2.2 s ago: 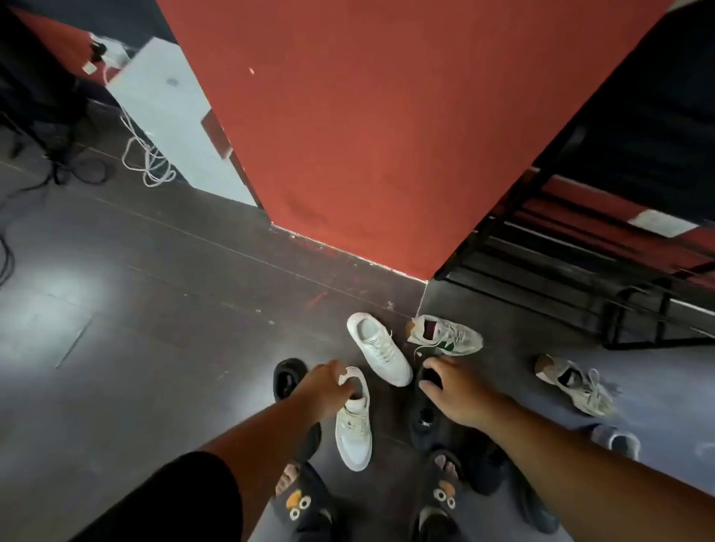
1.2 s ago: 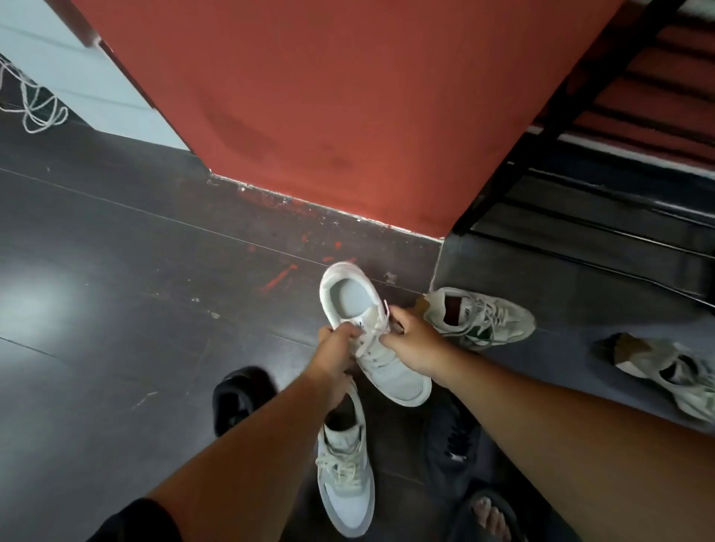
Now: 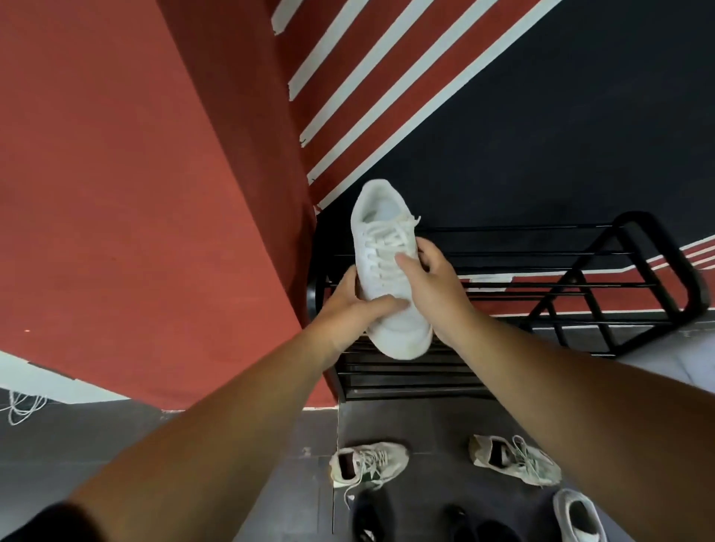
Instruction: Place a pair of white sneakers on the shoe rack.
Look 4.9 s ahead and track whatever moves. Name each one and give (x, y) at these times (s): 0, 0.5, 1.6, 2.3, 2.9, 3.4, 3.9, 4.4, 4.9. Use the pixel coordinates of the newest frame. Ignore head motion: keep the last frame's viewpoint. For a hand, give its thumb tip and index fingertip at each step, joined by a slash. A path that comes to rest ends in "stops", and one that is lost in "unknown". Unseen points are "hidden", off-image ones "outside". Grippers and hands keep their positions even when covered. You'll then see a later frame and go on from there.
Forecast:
white sneaker: (390, 268) (375, 250) (352, 251) stops
left hand: (407, 309)/(390, 271) (396, 317)/(373, 272) (386, 325)/(366, 303) outside outside outside outside outside outside/(711, 481)
right hand: (398, 256)/(393, 241) (386, 245)/(382, 233) (419, 303)/(428, 287) outside outside outside outside outside outside

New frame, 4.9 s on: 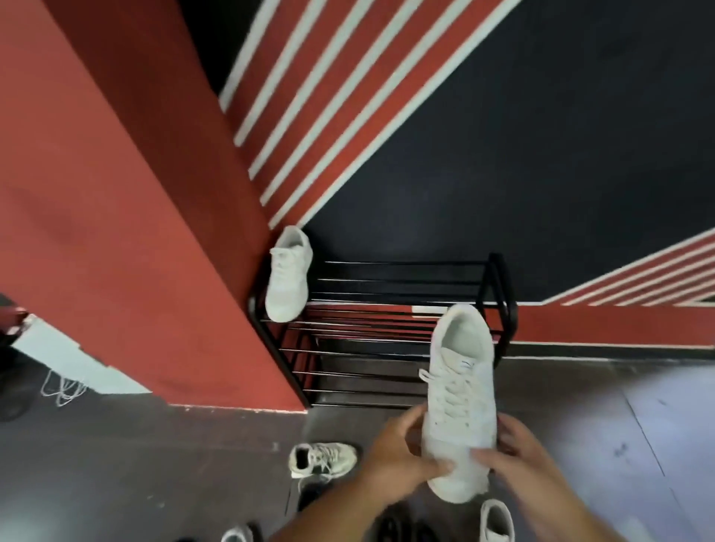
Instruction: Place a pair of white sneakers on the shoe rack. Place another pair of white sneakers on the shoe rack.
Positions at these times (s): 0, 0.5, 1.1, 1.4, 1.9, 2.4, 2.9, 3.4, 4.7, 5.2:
white sneaker: (460, 402) (354, 297) (329, 272) stops
white and grey sneaker with cream laces: (237, 534) (237, 534) (237, 534) (237, 534) (237, 534) (237, 534) (237, 534) (237, 534) (267, 490) (354, 391)
left hand: (452, 471)/(431, 408) (360, 356)/(348, 318) (331, 317)/(322, 293) (326, 317)/(319, 296) (355, 339)/(352, 322) (428, 435)/(426, 415) (271, 524)/(270, 509) outside (255, 531)/(257, 490) (344, 436)/(338, 381)
right hand: (473, 464)/(477, 423) (363, 334)/(368, 321) (337, 300)/(343, 291) (334, 296)/(339, 287) (400, 321)/(406, 318) (464, 427)/(466, 420) (313, 486)/(316, 476) outside (266, 519)/(280, 479) (357, 418)/(378, 371)

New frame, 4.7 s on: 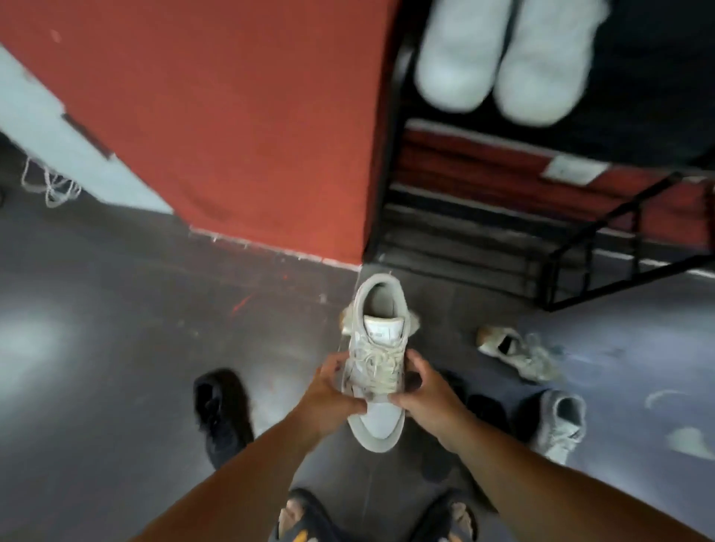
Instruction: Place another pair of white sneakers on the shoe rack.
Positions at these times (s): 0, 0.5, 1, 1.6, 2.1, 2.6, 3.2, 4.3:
white and grey sneaker with cream laces: (378, 363) (669, 260) (698, 53) (628, 58) stops
white and grey sneaker with cream laces: (559, 426) (559, 426) (559, 426) (559, 426) (559, 426) (559, 426) (560, 443) outside
left hand: (365, 410)/(361, 361) (683, 340)/(649, 234) outside/(705, 42) (670, 123)/(602, 51) outside (703, 433)/(688, 408) (561, 456)/(540, 432) outside
right hand: (382, 399)/(390, 352) outside/(700, 230) outside (650, 87)/(651, 57) outside outside (561, 449)/(565, 443) outside

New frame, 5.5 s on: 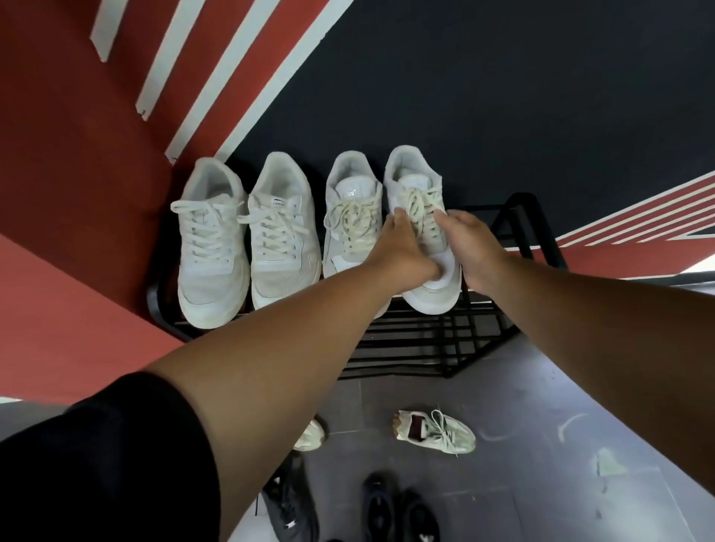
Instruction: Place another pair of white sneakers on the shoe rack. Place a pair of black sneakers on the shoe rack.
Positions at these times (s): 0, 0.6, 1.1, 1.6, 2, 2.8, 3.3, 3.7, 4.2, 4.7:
black sneaker: hidden hidden hidden outside outside outside (251, 490) (277, 420) (251, 352) (245, 327)
left hand: (437, 271)/(407, 222) (398, 303)/(392, 253) (228, 512)/(216, 453) outside outside outside outside/(226, 501) (270, 485)/(251, 426) (240, 376)/(228, 343) (251, 353)/(239, 320)
right hand: (432, 215)/(424, 223) (437, 311)/(445, 285) (308, 500)/(311, 476) outside outside outside outside/(268, 489) (288, 480)/(302, 419) (256, 376)/(276, 334) (248, 323)/(260, 316)

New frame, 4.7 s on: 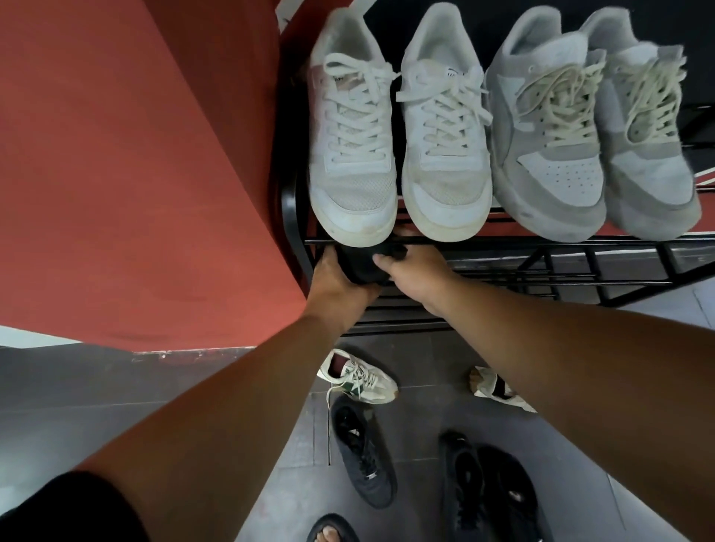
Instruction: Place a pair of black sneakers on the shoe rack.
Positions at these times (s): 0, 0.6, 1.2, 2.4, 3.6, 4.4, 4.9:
black sneaker: (463, 486) (463, 486) (463, 486) (480, 487) (449, 327) (435, 262) (436, 265)
left hand: (382, 290)/(358, 251) (439, 338)/(422, 330) (505, 489)/(494, 482) outside/(486, 528) (451, 389)/(427, 364) (415, 283)/(402, 277) (361, 374)/(364, 372)
right hand: (373, 254)/(378, 248) (479, 346)/(483, 322) (583, 536)/(586, 525) outside/(516, 533) (470, 388)/(465, 374) (460, 283)/(453, 267) (455, 380)/(455, 363)

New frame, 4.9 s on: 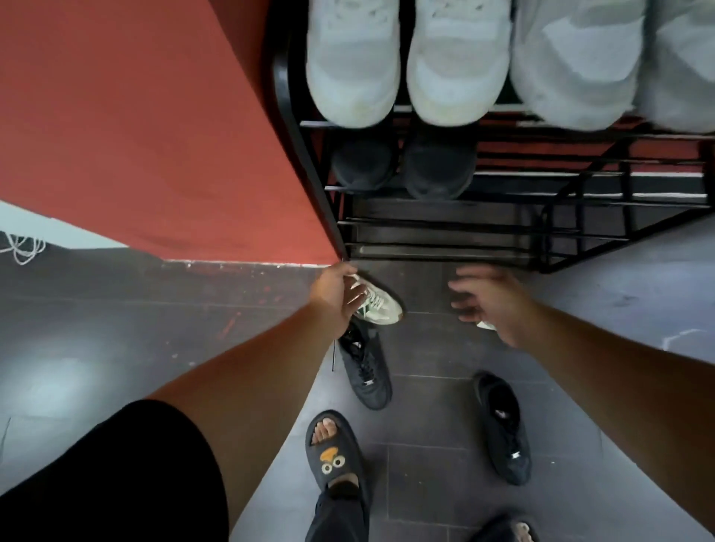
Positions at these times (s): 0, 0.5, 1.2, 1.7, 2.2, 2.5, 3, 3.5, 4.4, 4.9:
black sneaker with silver lace tag: (365, 364) (365, 364) (378, 375) (478, 359) (601, 312) (575, 259) (537, 211) (533, 182) (539, 170) (539, 170)
left hand: (357, 275)/(359, 273) (352, 385)/(339, 385) (376, 414)/(374, 398) (468, 414)/(452, 370) (580, 371)/(550, 324) (551, 307)/(529, 271) (522, 226)/(511, 229) (525, 192)/(519, 189) (521, 196)/(505, 187) (587, 330)/(592, 327)
right hand: (447, 287)/(451, 274) (382, 383)/(387, 371) (390, 411)/(389, 402) (492, 427)/(484, 393) (610, 384)/(591, 352) (575, 316)/(579, 298) (549, 229)/(550, 213) (561, 177)/(555, 173) (562, 211)/(556, 187) (651, 352)/(645, 339)

